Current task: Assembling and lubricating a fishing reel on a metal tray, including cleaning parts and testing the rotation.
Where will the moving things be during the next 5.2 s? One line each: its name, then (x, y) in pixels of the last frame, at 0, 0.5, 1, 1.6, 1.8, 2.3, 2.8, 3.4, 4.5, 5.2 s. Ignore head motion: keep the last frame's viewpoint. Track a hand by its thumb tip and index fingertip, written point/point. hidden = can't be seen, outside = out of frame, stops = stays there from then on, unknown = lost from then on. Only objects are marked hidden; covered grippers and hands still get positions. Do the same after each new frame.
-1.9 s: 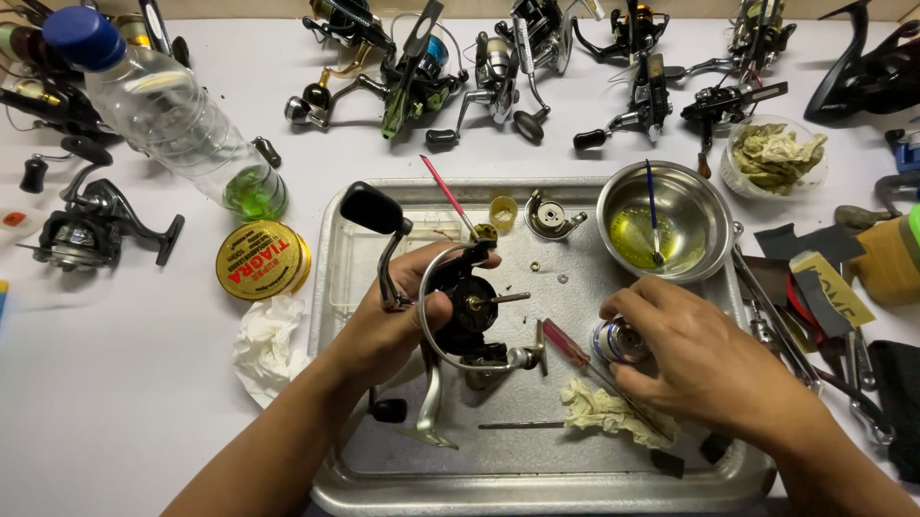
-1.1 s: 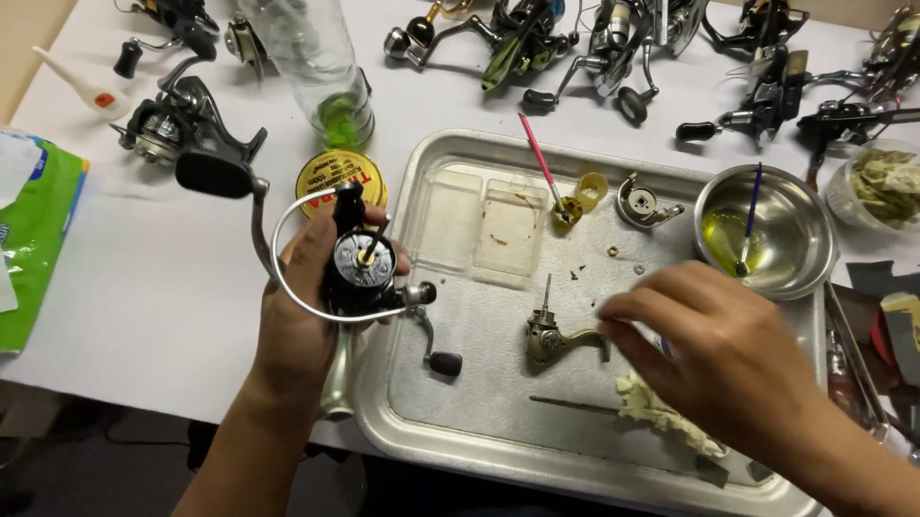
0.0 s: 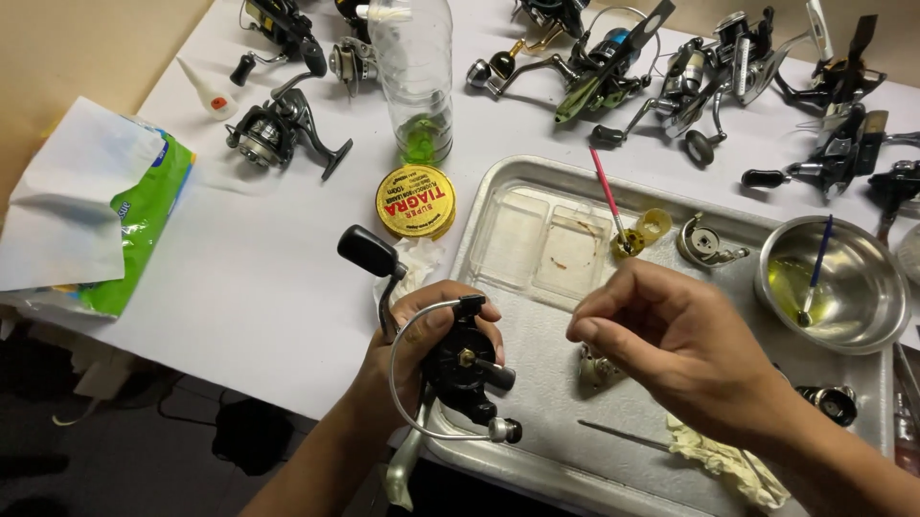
black spinning reel with silver handle: (451, 366) (500, 384) (534, 403) (556, 414) (555, 413) (562, 423) (564, 416) (576, 433) (588, 433) (591, 435)
tiny metal screw: hidden (578, 372) (599, 389) hidden hidden hidden hidden hidden hidden hidden
left hand: (451, 307)/(490, 323) (513, 332)/(537, 333) (555, 351)/(583, 362) (588, 361)/(586, 395) (589, 359)/(576, 394) (595, 365)/(593, 397) (595, 359)/(595, 388) (617, 374)/(608, 411) (632, 377)/(593, 411) (638, 372)/(613, 412)
right hand: (578, 332)/(583, 334) (604, 372)/(605, 372) (617, 401)/(607, 391) (598, 420)/(598, 411) (596, 416)/(594, 410) (604, 410)/(611, 396) (610, 400)/(613, 389) (624, 418)/(618, 418) (638, 428)/(670, 402) (626, 413)/(631, 414)

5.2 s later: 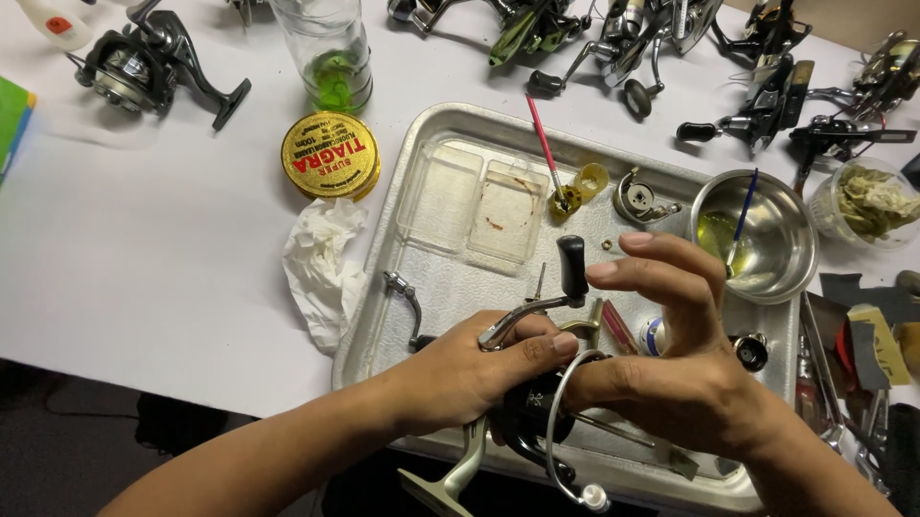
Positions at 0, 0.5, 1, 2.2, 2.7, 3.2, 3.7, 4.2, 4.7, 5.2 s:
black spinning reel with silver handle: (526, 409) (532, 405) (537, 406) (548, 405) (551, 405) (557, 405) (557, 405) (553, 399) (555, 380) (533, 374)
left hand: (575, 340)/(549, 383) (578, 336)/(541, 378) (583, 336)/(549, 378) (596, 340)/(559, 379) (599, 338)/(562, 378) (606, 337)/(562, 380) (606, 339)/(567, 380) (608, 333)/(597, 382) (592, 320)/(616, 344) (558, 310)/(572, 340)
right hand: (562, 386)/(566, 387) (568, 400)/(582, 388) (582, 381)/(578, 383) (585, 386)/(588, 379) (587, 398)/(604, 381) (598, 396)/(601, 387) (608, 397)/(608, 387) (599, 389)/(623, 377) (601, 371)/(616, 366) (703, 314)/(685, 336)

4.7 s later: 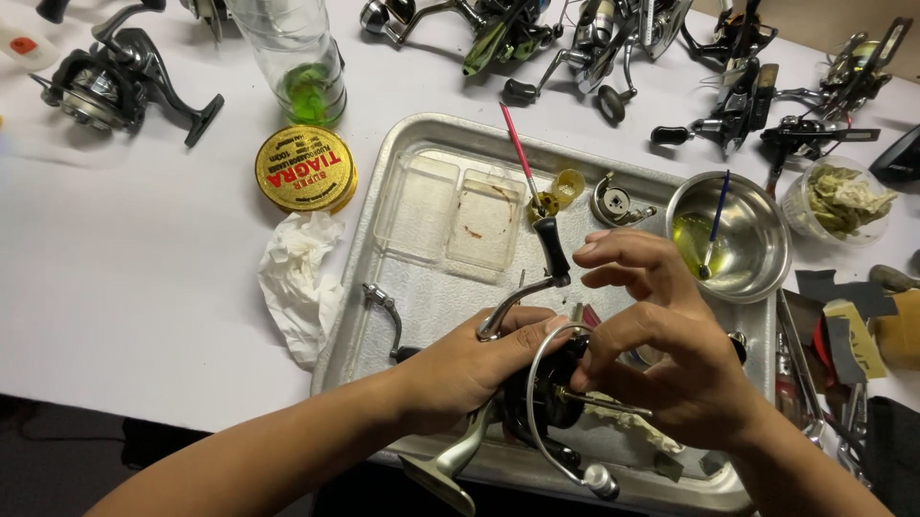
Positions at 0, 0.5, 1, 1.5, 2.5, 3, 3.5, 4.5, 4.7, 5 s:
black spinning reel with silver handle: (532, 388) (510, 382) (479, 386) (457, 388) (510, 423) (511, 421) (510, 423) (505, 432) (505, 437) (503, 440)
left hand: (566, 326)/(592, 349) (532, 317)/(548, 346) (503, 342)/(509, 347) (479, 348)/(482, 349) (544, 373)/(542, 388) (546, 372)/(542, 390) (544, 371)/(539, 390) (545, 380)/(533, 405) stops
right hand: (574, 377)/(588, 372) (675, 317)/(659, 338) (583, 390)/(585, 388) (604, 434)/(609, 420) (552, 412)/(560, 398) (604, 398)/(603, 396) (585, 410)/(583, 409) (563, 423)/(556, 425) (559, 425)/(547, 431) (548, 425)/(546, 416)

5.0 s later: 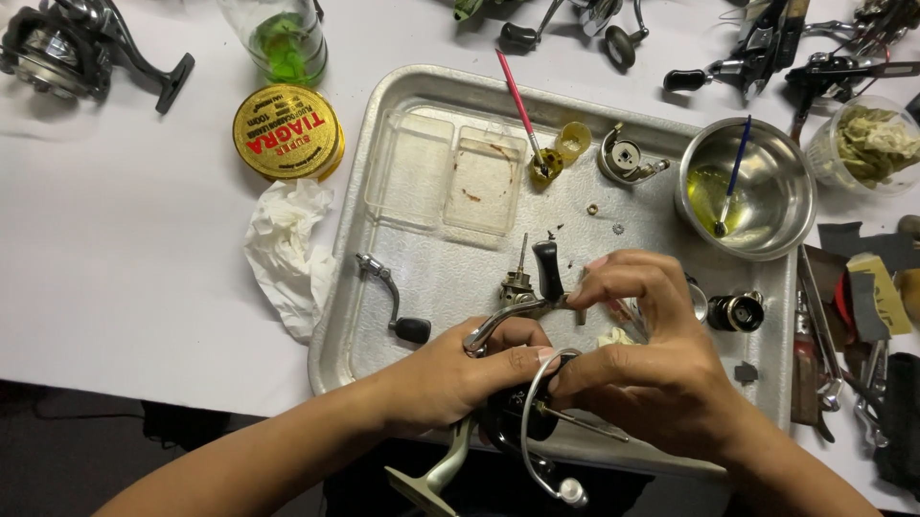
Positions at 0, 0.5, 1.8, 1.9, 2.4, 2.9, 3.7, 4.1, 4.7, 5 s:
black spinning reel with silver handle: (509, 409) (513, 410) (514, 416) (514, 416) (511, 412) (514, 399) (497, 366) (487, 381) (495, 395) (500, 404)
long thin screwdriver with red handle: (573, 373) (573, 373) (573, 373) (573, 373) (573, 373) (573, 373) (573, 373) (686, 378) (710, 391) (680, 385)
left hand: (551, 355)/(544, 377) (552, 353)/(546, 375) (560, 362)/(544, 385) (560, 362)/(544, 384) (556, 355)/(544, 383) (556, 344)/(544, 376) (519, 310)/(537, 339) (513, 326)/(521, 348) (528, 338)/(524, 365) (543, 352)/(530, 376)
right hand: (556, 394)/(553, 385) (555, 385)/(556, 383) (558, 401)/(565, 399) (554, 402)/(564, 399) (547, 395)/(559, 392) (576, 380)/(564, 369) (606, 368)/(612, 365) (716, 365)/(698, 357) (769, 391)/(737, 370) (761, 394)/(692, 370)

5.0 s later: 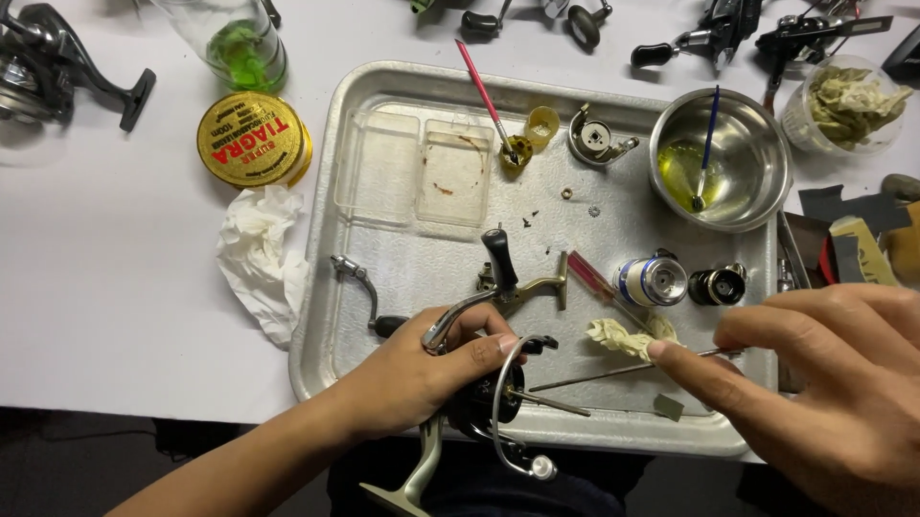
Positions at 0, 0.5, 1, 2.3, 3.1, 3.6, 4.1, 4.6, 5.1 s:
black spinning reel with silver handle: (477, 396) (479, 402) (476, 400) (478, 389) (477, 385) (479, 380) (479, 375) (477, 376) (438, 393)
long thin screwdriver with red handle: (654, 365) (638, 361) (634, 359) (641, 377) (647, 363) (647, 372) (662, 382) (665, 388) (579, 376)
left hand: (516, 341)/(507, 367) (520, 345)/(508, 369) (518, 341)/(504, 368) (513, 329)/(501, 359) (511, 328)/(498, 356) (511, 323)/(493, 351) (512, 322)/(498, 347) (507, 319)/(495, 344) (459, 334)/(473, 358)
right hand: (729, 368)/(662, 349) (686, 354)/(638, 343) (692, 351)/(635, 341) (718, 364)/(656, 355) (722, 382)/(664, 344) (695, 416)/(660, 352) (730, 409)/(701, 366) (756, 433)/(734, 386) (593, 399)/(588, 380)

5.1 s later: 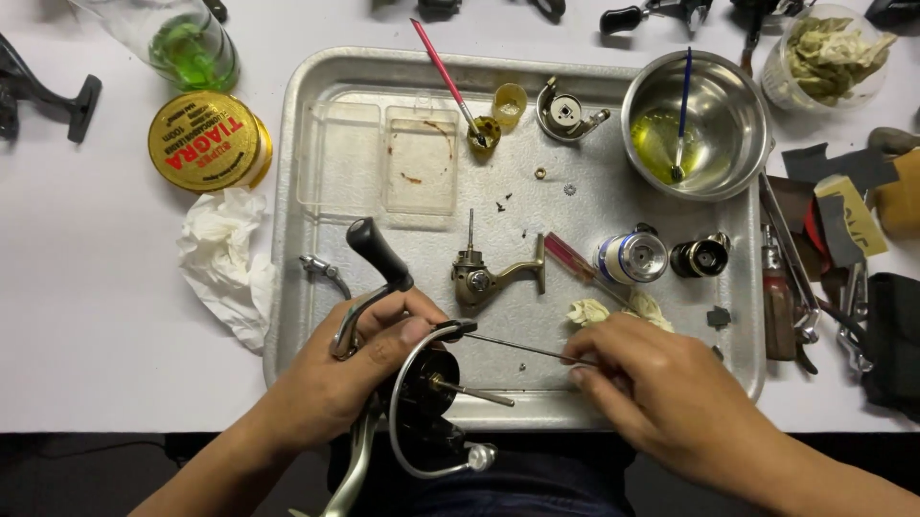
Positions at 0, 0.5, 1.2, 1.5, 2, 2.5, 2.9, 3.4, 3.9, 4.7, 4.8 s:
black spinning reel with silver handle: (411, 385) (402, 408) (465, 406) (466, 402) (468, 398) (446, 402) (447, 406) (449, 406) (450, 407) (443, 382) (440, 373)
long thin screwdriver with red handle: (563, 356) (530, 346) (574, 245) (571, 257) (566, 271) (734, 278) (640, 330) (640, 334) (641, 340) (612, 331) (617, 328)
left hand: (428, 324)/(447, 347) (425, 336)/(446, 372) (505, 336)/(495, 354) (505, 329)/(496, 345) (502, 332)/(496, 342) (484, 336)/(477, 340) (487, 339)/(475, 348) (488, 342)/(481, 349) (490, 344)/(480, 348) (484, 316)/(468, 309) (473, 303)/(461, 300)
right hand: (578, 378)/(572, 359) (529, 374)/(536, 361) (518, 330)/(530, 331) (508, 337)/(524, 336) (530, 335)/(511, 333) (746, 297)/(726, 275) (693, 322)/(676, 308) (675, 328)/(666, 312) (679, 341)/(667, 316) (655, 351)/(632, 322) (656, 348)/(637, 319)

